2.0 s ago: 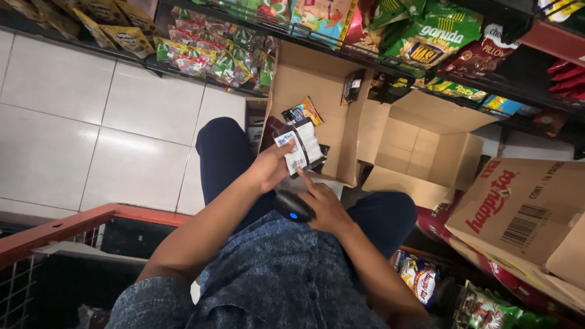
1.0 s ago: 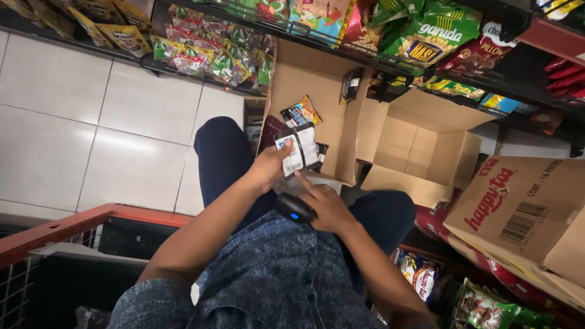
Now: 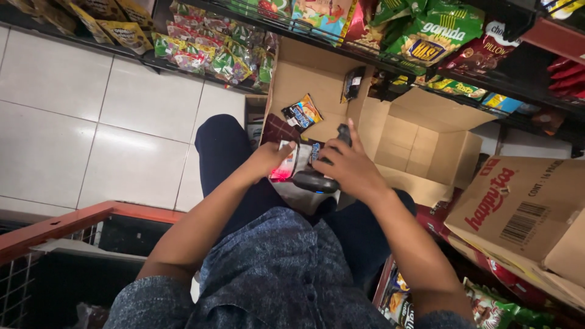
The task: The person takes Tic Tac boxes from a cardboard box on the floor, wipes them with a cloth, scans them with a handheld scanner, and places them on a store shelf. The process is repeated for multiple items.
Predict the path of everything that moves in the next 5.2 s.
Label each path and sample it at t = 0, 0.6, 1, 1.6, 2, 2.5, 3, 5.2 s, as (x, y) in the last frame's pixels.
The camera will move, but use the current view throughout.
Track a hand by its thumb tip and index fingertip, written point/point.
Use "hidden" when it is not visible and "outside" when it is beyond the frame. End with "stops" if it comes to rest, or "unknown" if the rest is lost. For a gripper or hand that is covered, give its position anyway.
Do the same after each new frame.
black and orange Tic Tac packet: (288, 162) (308, 145) (311, 142) (300, 124) (302, 124) (319, 150) (377, 126) outside
black handheld barcode scanner: (317, 179) (353, 146) (362, 139) (329, 171) (328, 173) (320, 189) (386, 177) hidden
left hand: (293, 147)/(284, 163) (307, 145)/(284, 123) (314, 171)/(311, 140) (302, 159)/(296, 111) (301, 160)/(298, 111) (309, 138)/(312, 126) (350, 157)/(350, 123) outside
right hand: (331, 168)/(315, 165) (327, 156)/(335, 148) (337, 149)/(348, 143) (321, 188)/(323, 194) (318, 189)/(321, 184) (335, 193)/(324, 172) (358, 195)/(374, 156) unknown

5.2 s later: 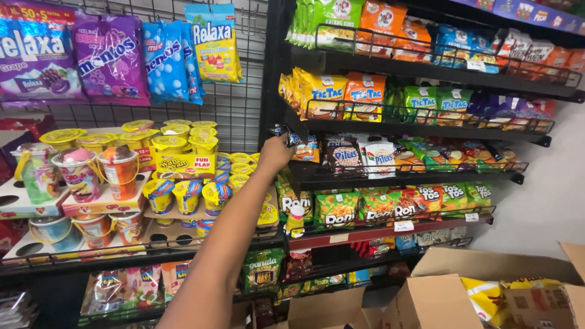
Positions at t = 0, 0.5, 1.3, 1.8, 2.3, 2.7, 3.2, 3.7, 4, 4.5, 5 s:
black and orange Tic Tac packet: (302, 146) (305, 149) (323, 138) hidden hidden hidden hidden hidden hidden hidden hidden
left hand: (296, 149)/(289, 141) (302, 151)/(285, 137) (265, 316)/(266, 309) outside outside outside outside outside outside outside outside

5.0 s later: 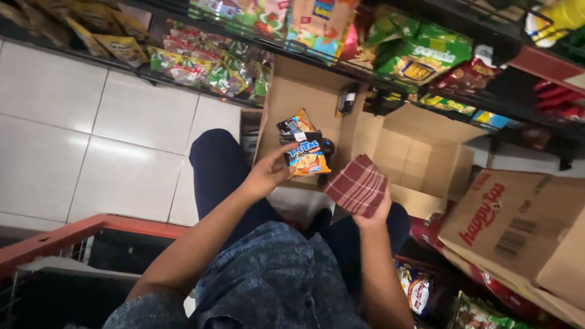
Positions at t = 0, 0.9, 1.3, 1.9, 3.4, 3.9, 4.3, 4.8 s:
black and orange Tic Tac packet: (305, 154) (312, 186) (311, 178) (310, 164) (254, 146) (263, 148) (268, 141) (286, 137)
black handheld barcode scanner: (327, 147) (327, 147) (327, 147) (327, 147) (327, 147) (332, 146) (344, 135) (313, 182)
maroon checked cloth: (356, 186) (340, 189) (339, 186) (359, 209) (298, 151) (285, 165) stops
left hand: (292, 169)/(296, 145) (312, 177)/(315, 163) (311, 168)/(331, 169) (289, 142)/(301, 145) (236, 127)/(264, 131) (257, 139)/(264, 138) (263, 138)/(270, 133) (274, 132)/(285, 125)
right hand: (386, 177)/(366, 164) (333, 196)/(334, 177) (312, 197)/(319, 170) (373, 199)/(364, 193) (291, 163)/(300, 153) (320, 161)/(322, 157) (334, 165)/(340, 159) (305, 196)/(312, 192)

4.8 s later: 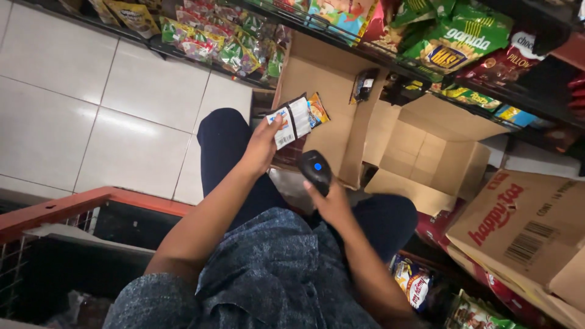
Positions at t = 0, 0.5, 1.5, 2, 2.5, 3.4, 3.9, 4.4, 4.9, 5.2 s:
black and orange Tic Tac packet: (290, 122) (290, 127) (292, 160) (288, 145) (271, 132) (392, 148) (486, 58) outside outside outside
black handheld barcode scanner: (315, 171) (309, 175) (324, 178) (329, 145) (317, 143) (314, 142) stops
left hand: (278, 117)/(290, 111) (280, 122)/(290, 114) (298, 139)/(300, 154) (278, 125)/(287, 135) (273, 145)/(272, 127) (357, 157)/(360, 131) (454, 89)/(469, 58) outside outside outside
right hand: (306, 185)/(313, 181) (299, 188)/(305, 184) (343, 174)/(324, 166) (340, 166)/(337, 145) (321, 154)/(328, 148) (381, 159)/(379, 151) (466, 167)/(471, 147) (450, 173)/(442, 165) (431, 165)/(422, 162) (432, 169)/(424, 165)

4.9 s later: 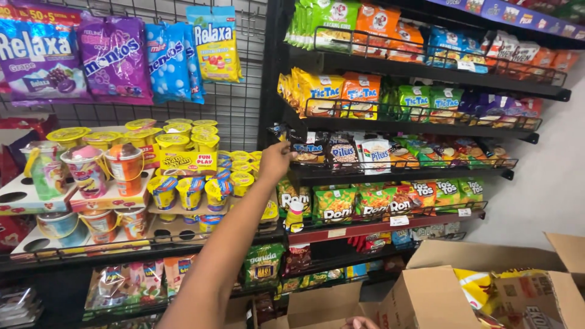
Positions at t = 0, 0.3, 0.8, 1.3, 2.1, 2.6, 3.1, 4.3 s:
black and orange Tic Tac packet: (307, 149) (307, 151) (304, 153) (306, 154) (326, 144) hidden hidden hidden
left hand: (296, 154)/(289, 144) (295, 154)/(290, 152) (294, 154)/(286, 147) (302, 159)/(287, 150) (269, 297)/(270, 295) outside outside outside
right hand: (355, 317)/(350, 318) (358, 319)/(353, 320) (358, 318)/(355, 321) (359, 325)/(355, 327) outside outside outside outside

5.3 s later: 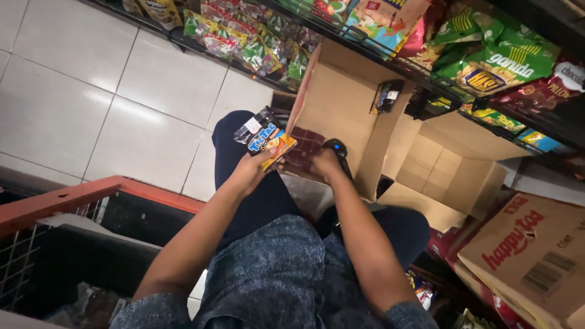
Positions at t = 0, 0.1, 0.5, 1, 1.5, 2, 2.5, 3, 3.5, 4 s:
black and orange Tic Tac packet: (265, 138) (267, 140) (279, 139) (312, 194) (320, 177) (327, 159) (344, 166) (339, 173) (344, 183) (308, 131)
maroon checked cloth: (303, 149) (305, 148) (339, 157) (336, 171) (330, 183) (386, 202) (388, 192) (368, 193) (370, 182) (360, 169)
left hand: (273, 149)/(280, 146) (275, 149)/(279, 145) (283, 156)/(285, 143) (317, 171)/(331, 170) (317, 156)/(341, 166) (309, 134)/(331, 145) (350, 165)/(349, 157) (344, 157)/(351, 158) (350, 158)/(371, 169) (288, 112)/(313, 116)
right hand: (306, 155)/(308, 155) (311, 156)/(313, 152) (355, 171)/(361, 165) (330, 186)/(344, 163) (312, 208)/(320, 176) (414, 211)/(391, 191) (390, 194)/(397, 180) (369, 197)/(373, 183) (357, 189)/(382, 167) (359, 172)/(362, 164)

